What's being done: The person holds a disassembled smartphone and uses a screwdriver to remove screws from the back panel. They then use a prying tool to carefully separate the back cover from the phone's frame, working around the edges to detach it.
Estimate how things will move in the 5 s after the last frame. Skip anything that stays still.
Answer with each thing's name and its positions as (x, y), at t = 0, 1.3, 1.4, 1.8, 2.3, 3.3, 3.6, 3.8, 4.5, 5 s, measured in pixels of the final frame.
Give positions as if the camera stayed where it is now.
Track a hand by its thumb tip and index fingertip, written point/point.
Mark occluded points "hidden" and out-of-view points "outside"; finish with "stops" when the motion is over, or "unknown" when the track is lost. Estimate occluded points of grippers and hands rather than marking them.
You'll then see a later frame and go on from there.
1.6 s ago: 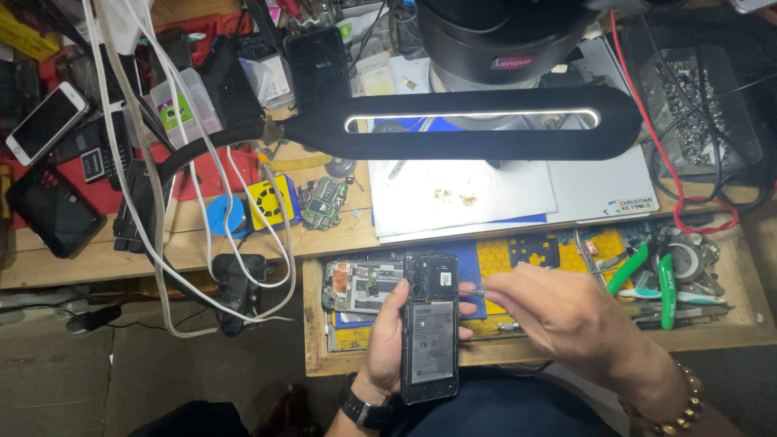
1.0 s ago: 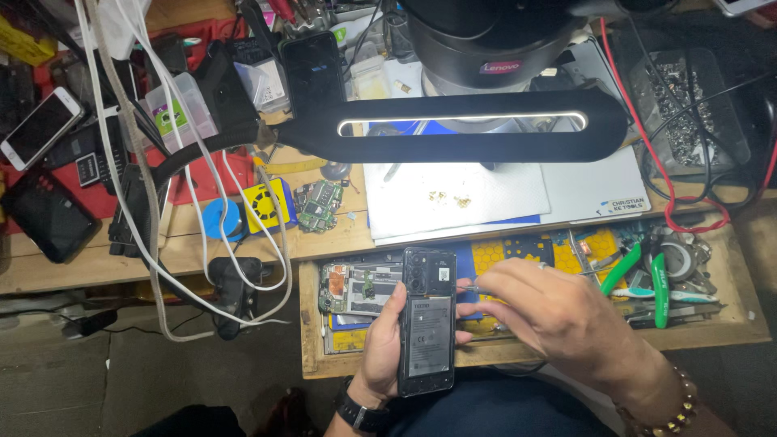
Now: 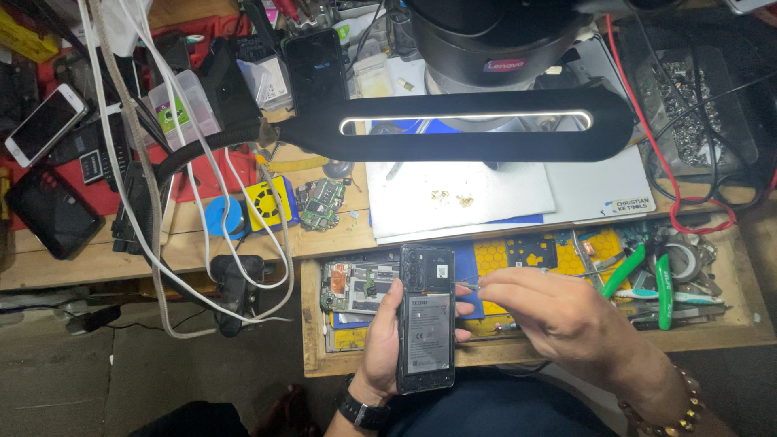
small precision screwdriver: (475, 286) (459, 289) (452, 292) (460, 290) (462, 290) (464, 284) (465, 285) (456, 288) (457, 285) (469, 287)
left hand: (393, 279)/(453, 278) (395, 281)/(457, 289) (393, 282)/(456, 286) (387, 279)/(455, 284) (390, 279)/(456, 284) stops
right hand: (507, 313)/(484, 291) (467, 301)/(469, 268) (485, 328)/(467, 303) (466, 312)/(463, 280) (473, 305)/(468, 280) (473, 299)/(473, 279) (471, 310)/(471, 277) (479, 308)/(464, 286) (477, 307)/(464, 283) (484, 306)/(474, 278)

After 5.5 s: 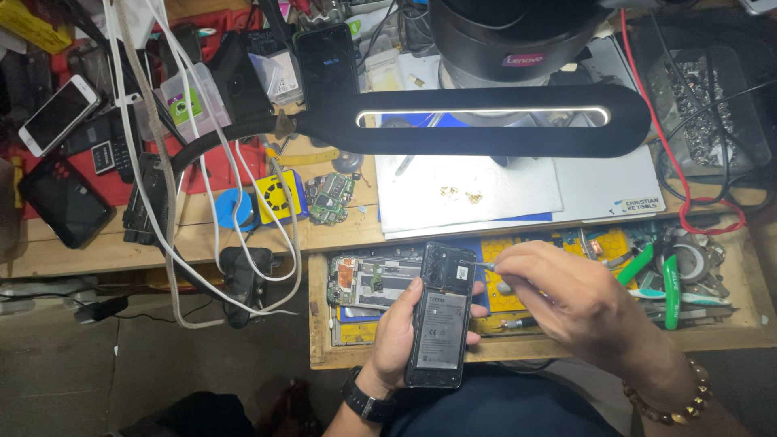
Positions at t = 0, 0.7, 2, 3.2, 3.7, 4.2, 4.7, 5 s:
right hand: (510, 284)/(504, 267) (496, 277)/(500, 263) (494, 282)/(490, 262) (512, 282)/(507, 265) (510, 279)/(509, 266) (505, 274)/(499, 251) (510, 277)/(497, 252) (514, 283)/(503, 255)

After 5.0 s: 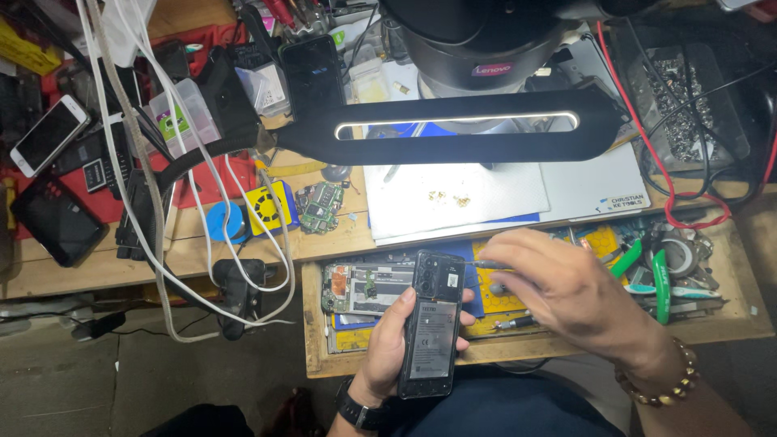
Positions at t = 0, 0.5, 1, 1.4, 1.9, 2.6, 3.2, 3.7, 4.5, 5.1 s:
left hand: (406, 287)/(457, 287) (405, 287)/(458, 290) (406, 287)/(460, 292) (405, 288)/(459, 292) (412, 290)/(440, 264) (414, 290)/(431, 252) (414, 289)/(431, 254) (414, 290)/(431, 252) (421, 293)/(437, 257) (421, 291)/(440, 256)
right hand: (500, 285)/(488, 259) (495, 279)/(493, 255) (495, 284)/(491, 266) (488, 282)/(486, 267) (484, 269)/(480, 247) (485, 275)/(484, 254) (492, 285)/(480, 262) (502, 282)/(493, 262) (488, 291)/(477, 274) (480, 284)/(475, 261)

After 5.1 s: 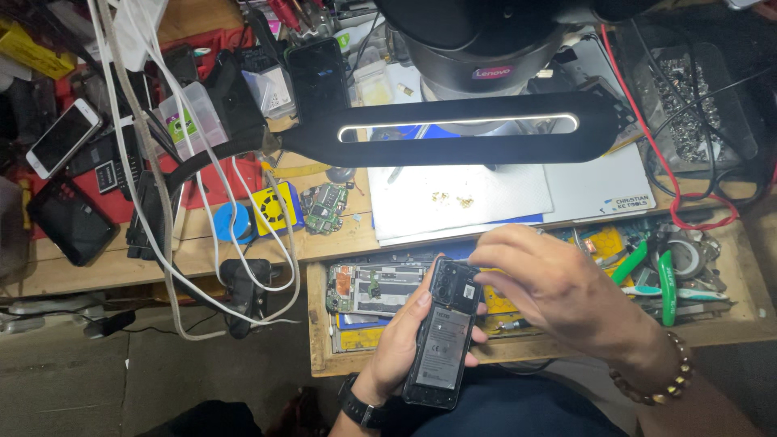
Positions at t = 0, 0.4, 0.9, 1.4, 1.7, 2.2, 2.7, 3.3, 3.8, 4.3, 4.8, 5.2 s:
right hand: (482, 284)/(477, 262) (489, 285)/(472, 261) (489, 284)/(475, 262) (492, 291)/(486, 273) (488, 302)/(484, 284) (491, 300)/(485, 282) (494, 304)/(486, 287) (493, 295)/(487, 280) (491, 284)/(480, 264) (490, 291)/(478, 271) stops

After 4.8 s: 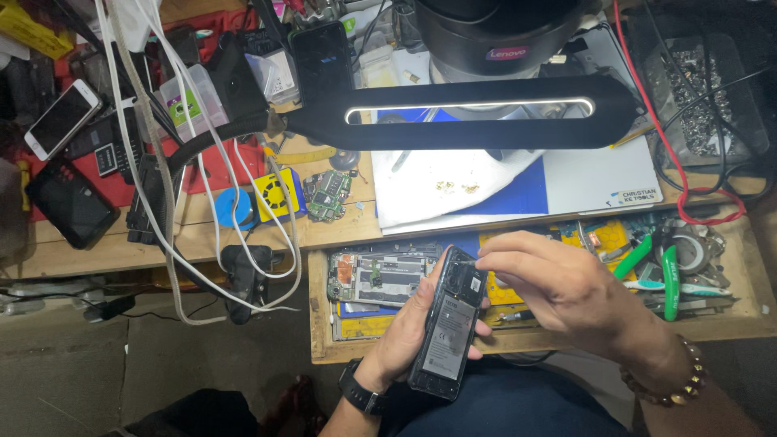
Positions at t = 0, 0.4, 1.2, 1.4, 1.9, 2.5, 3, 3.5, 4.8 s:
small precision screwdriver: (477, 263) (477, 264) (485, 284) (481, 288) (480, 286) (475, 283) (469, 283) (467, 282) (505, 279)
right hand: (501, 287)/(487, 264) (497, 284)/(483, 259) (495, 305)/(492, 287) (491, 310)/(486, 291) (484, 295)/(485, 280) (483, 295)/(473, 274) (489, 307)/(471, 281) (490, 308)/(472, 283) (508, 294)/(501, 278)

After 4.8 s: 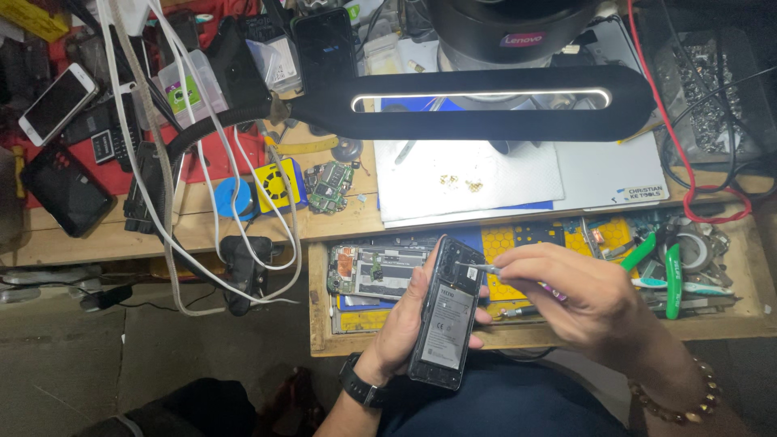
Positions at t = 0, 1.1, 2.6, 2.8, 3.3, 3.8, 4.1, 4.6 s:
black smartphone with exposed battery: (447, 313) (445, 309) (441, 317) (441, 319) (431, 326) stops
small precision screwdriver: (510, 274) (513, 276) (539, 252) (499, 244) (494, 249) (501, 251) (483, 260) (488, 263)
left hand: (415, 268)/(445, 237) (418, 275)/(477, 274) (414, 273)/(473, 270) (414, 276)/(476, 279) (404, 281)/(464, 281) stops
right hand: (513, 290)/(506, 273) (524, 290)/(519, 275) (521, 263)/(518, 238) (464, 269)/(470, 242) (473, 247)/(476, 245) (480, 246)/(482, 244) (480, 271)/(477, 250) (488, 274)/(486, 254)

